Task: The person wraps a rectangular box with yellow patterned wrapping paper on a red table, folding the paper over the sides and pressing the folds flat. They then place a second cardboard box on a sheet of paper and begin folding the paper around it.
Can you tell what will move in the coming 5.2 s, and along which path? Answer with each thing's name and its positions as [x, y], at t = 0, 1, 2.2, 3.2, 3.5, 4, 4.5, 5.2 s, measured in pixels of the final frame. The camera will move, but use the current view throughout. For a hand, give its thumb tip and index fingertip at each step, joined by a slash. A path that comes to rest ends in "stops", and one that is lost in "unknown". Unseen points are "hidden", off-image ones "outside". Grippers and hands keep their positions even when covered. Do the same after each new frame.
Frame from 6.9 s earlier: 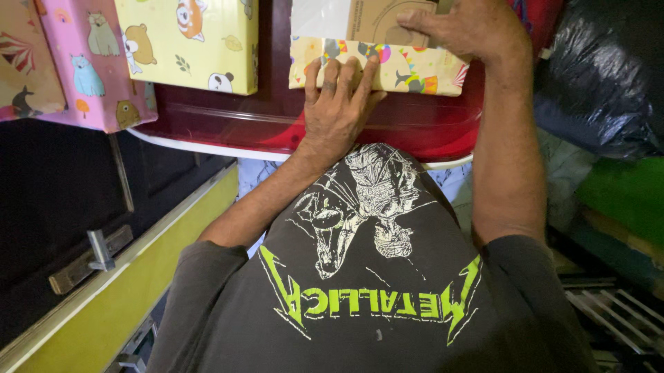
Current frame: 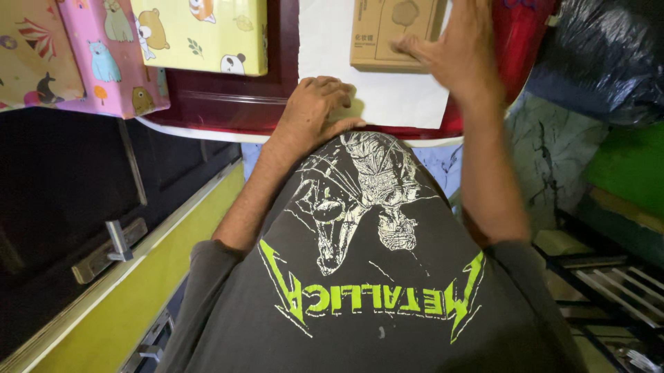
brown cardboard box: hidden [395, 24] [390, 21] [385, 25] [384, 24] [383, 15] [382, 9] [383, 9]
yellow circus-print wrapping paper: [371, 75] [367, 62] [374, 73] [370, 74] [369, 70] [373, 42] stops
left hand: [358, 124]/[344, 108] [345, 98]/[343, 84] [345, 67]/[343, 52] [332, 125]/[329, 108] [331, 111]/[330, 101] [336, 32]/[330, 25] [336, 26]/[327, 17] [350, 30]/[338, 19]

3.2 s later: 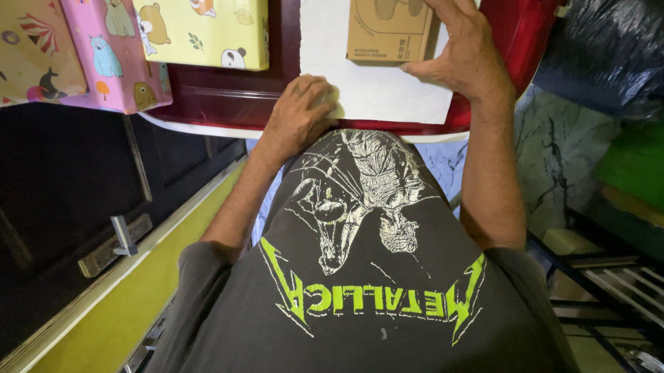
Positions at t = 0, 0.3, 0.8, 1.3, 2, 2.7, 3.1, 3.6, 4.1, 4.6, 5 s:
brown cardboard box: [389, 21] [389, 20] [387, 10] [386, 5] [387, 5] [389, 4] [390, 5] stops
yellow circus-print wrapping paper: [373, 70] [373, 66] [377, 38] [376, 35] [377, 34] [379, 34] [378, 34] [388, 37] [379, 30] stops
left hand: [335, 123]/[333, 105] [334, 109]/[332, 98] [340, 28]/[333, 21] [340, 22]/[331, 13] [354, 26]/[342, 14] [356, 27]/[340, 14] [357, 28]/[342, 14] [377, 58]/[383, 31] [378, 77]/[393, 40] [377, 79]/[391, 41] [374, 71]/[393, 41]
right hand: [408, 69]/outside [408, 62]/outside [423, 23]/[427, 12] [415, 49]/[421, 9] [415, 39]/[425, 17] [419, 37]/[428, 11] [403, 39]/[420, 7] [404, 41]/[420, 2] [404, 41]/[419, 3] [406, 48]/[424, 4] [412, 48]/[426, 5]

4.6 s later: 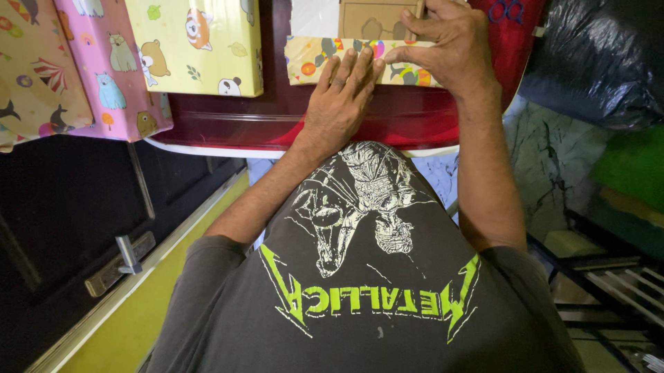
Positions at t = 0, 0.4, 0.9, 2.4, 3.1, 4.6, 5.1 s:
yellow circus-print wrapping paper: [368, 47] [368, 50] [372, 49] [374, 38] [376, 29] [379, 36] [382, 38]
left hand: [367, 94]/[378, 59] [364, 87]/[379, 58] [366, 79]/[377, 57] [379, 85]/[378, 53] [372, 75]/[377, 48] [365, 78]/[376, 56] [363, 84]/[366, 49]
right hand: [392, 65]/[405, 24] [397, 64]/[407, 25] [402, 93]/[404, 21] outside [426, 50]/[410, 37] [384, 87]/[387, 55] [382, 84]/[387, 57]

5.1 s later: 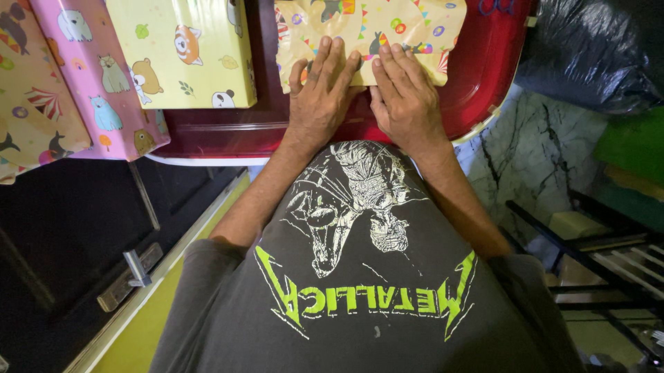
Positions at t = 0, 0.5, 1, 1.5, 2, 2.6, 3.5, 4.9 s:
yellow circus-print wrapping paper: [370, 39] [370, 38] [366, 39] [364, 41] [364, 42] [362, 43] [359, 43] [356, 43]
small piece of clear tape: hidden hidden hidden hidden hidden hidden [492, 105] [398, 63]
left hand: [356, 86]/[355, 52] [358, 84]/[352, 51] [357, 81]/[371, 44] [359, 66]/[367, 43] [357, 68]/[375, 42] [355, 69]/[377, 44] [357, 64]/[375, 42] [353, 67]/[373, 40]
right hand: [374, 86]/[377, 59] [378, 86]/[378, 58] [381, 89]/[379, 58] [382, 86]/[380, 60] [391, 87]/[399, 69] [534, 44]/[535, 52] [502, 104]/[496, 107] [412, 64]/[420, 59]

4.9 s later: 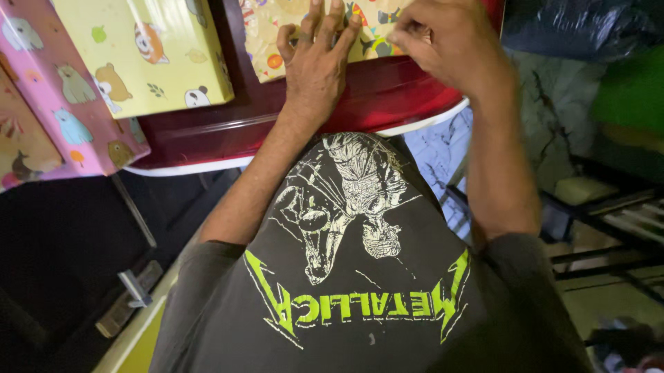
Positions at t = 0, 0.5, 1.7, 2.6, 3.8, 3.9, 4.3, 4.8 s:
yellow circus-print wrapping paper: [337, 21] [337, 22] [337, 18] [340, 18] [348, 17] [349, 16] [351, 28] [346, 30]
small piece of clear tape: [382, 39] [365, 35] [362, 32] [366, 41] hidden hidden hidden hidden
left hand: [337, 47]/[355, 16] [341, 49]/[356, 18] [340, 51]/[356, 19] [344, 47]/[354, 20] [337, 60]/[324, 33] [340, 64]/[325, 33] [343, 64]/[327, 33] [337, 66]/[326, 34]
right hand: [397, 38]/[406, 32] [368, 33]/[388, 23] [370, 32]/[381, 18] [380, 75]/[366, 47] [358, 75]/[367, 30] [362, 75]/[368, 29] [359, 73]/[373, 30] [476, 91]/[494, 91]

